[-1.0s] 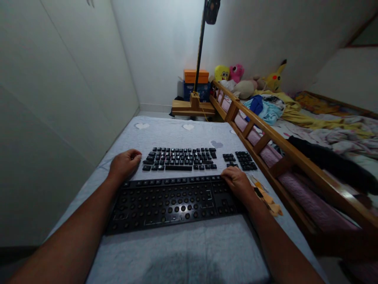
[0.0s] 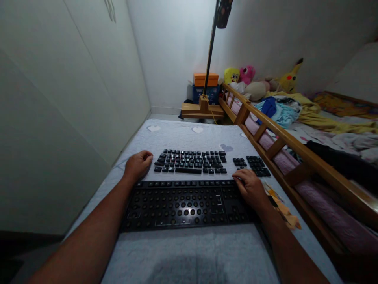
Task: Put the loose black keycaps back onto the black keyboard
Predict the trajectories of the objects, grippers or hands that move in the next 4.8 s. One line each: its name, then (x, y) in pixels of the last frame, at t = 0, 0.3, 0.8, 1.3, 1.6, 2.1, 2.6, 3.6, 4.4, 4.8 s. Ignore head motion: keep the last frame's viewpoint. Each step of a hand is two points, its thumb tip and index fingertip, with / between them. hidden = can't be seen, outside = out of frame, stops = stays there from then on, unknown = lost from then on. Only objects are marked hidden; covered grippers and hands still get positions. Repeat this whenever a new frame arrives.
black keycap: (165, 151) (165, 151) (165, 151) (165, 151) (165, 150) (157, 145) (139, 184) (137, 188) stops
left hand: (152, 157)/(152, 158) (152, 157)/(153, 158) (157, 153)/(158, 152) (166, 151)/(167, 149) (165, 152)/(166, 152) (159, 147)/(157, 147) (142, 183)/(142, 186) (140, 191)/(137, 193) (140, 191)/(135, 192) (140, 192)/(135, 192)

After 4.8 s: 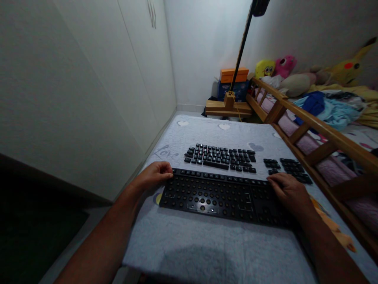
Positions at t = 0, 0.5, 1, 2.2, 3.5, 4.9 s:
black keycap: (197, 145) (197, 145) (197, 145) (197, 145) (179, 176) (178, 175)
left hand: (174, 177)/(170, 176) (175, 168)/(172, 170) (178, 162)/(176, 164) (195, 147)/(197, 146) (176, 179)/(181, 177) (178, 176)/(180, 177)

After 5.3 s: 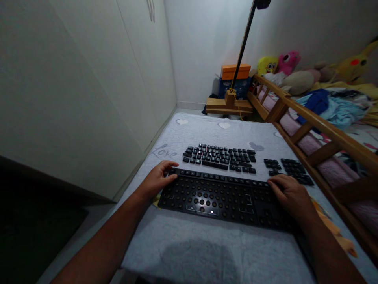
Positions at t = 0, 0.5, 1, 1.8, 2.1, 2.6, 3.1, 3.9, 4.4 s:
left hand: (178, 176)/(178, 168) (178, 177)/(178, 172) (178, 177)/(177, 174) (178, 178)/(177, 174) (176, 167)/(177, 169) (177, 166)/(179, 167) (178, 167)/(179, 165) (176, 143)/(176, 143) (178, 147)/(179, 147)
right hand: (269, 182)/(267, 183) (269, 181)/(266, 182) (268, 181)/(266, 182) (268, 181)/(266, 182) (268, 181)/(266, 182) (270, 181)/(267, 182) (268, 181)/(264, 183) (263, 154)/(260, 156) (206, 143)/(204, 143)

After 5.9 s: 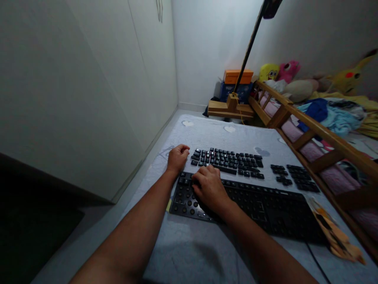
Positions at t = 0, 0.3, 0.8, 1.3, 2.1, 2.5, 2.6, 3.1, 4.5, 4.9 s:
black keycap: (211, 149) (211, 149) (211, 149) (211, 149) (211, 149) (211, 149) (211, 149) (211, 149) (211, 145) (203, 181)
right hand: (193, 185)/(192, 182) (192, 186)/(191, 183) (192, 184)/(191, 182) (191, 185)/(191, 184) (190, 184)/(192, 186) (189, 185)/(192, 190) (190, 185)/(192, 190) (210, 168)/(206, 168) (212, 146)/(211, 146) (204, 182)/(200, 180)

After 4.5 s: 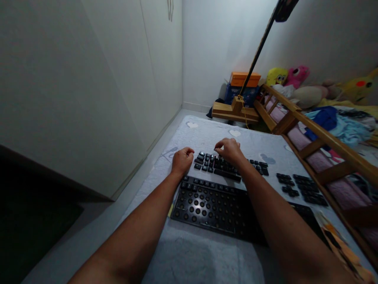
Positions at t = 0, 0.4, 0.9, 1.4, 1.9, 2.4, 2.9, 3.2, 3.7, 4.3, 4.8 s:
black keycap: (216, 149) (206, 186) (199, 188) stops
right hand: (216, 150)/(215, 150) (207, 188)/(204, 185) (201, 191)/(198, 189) (199, 189)/(197, 190) (199, 190)/(198, 191) (199, 190)/(200, 197) (200, 190)/(201, 198) (203, 189)/(199, 191) (226, 165)/(222, 165) (221, 154)/(220, 154) (220, 153)/(218, 152)

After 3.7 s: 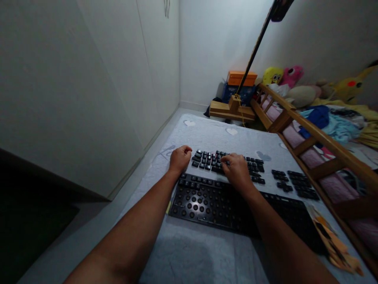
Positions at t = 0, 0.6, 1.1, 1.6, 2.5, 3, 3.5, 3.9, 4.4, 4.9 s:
black keycap: (218, 152) (218, 152) (217, 149) (204, 185) stops
right hand: (223, 162)/(219, 162) (218, 152)/(217, 152) (217, 151)/(215, 149) (205, 189)/(202, 186) (203, 189)/(202, 190) (203, 188)/(202, 194) stops

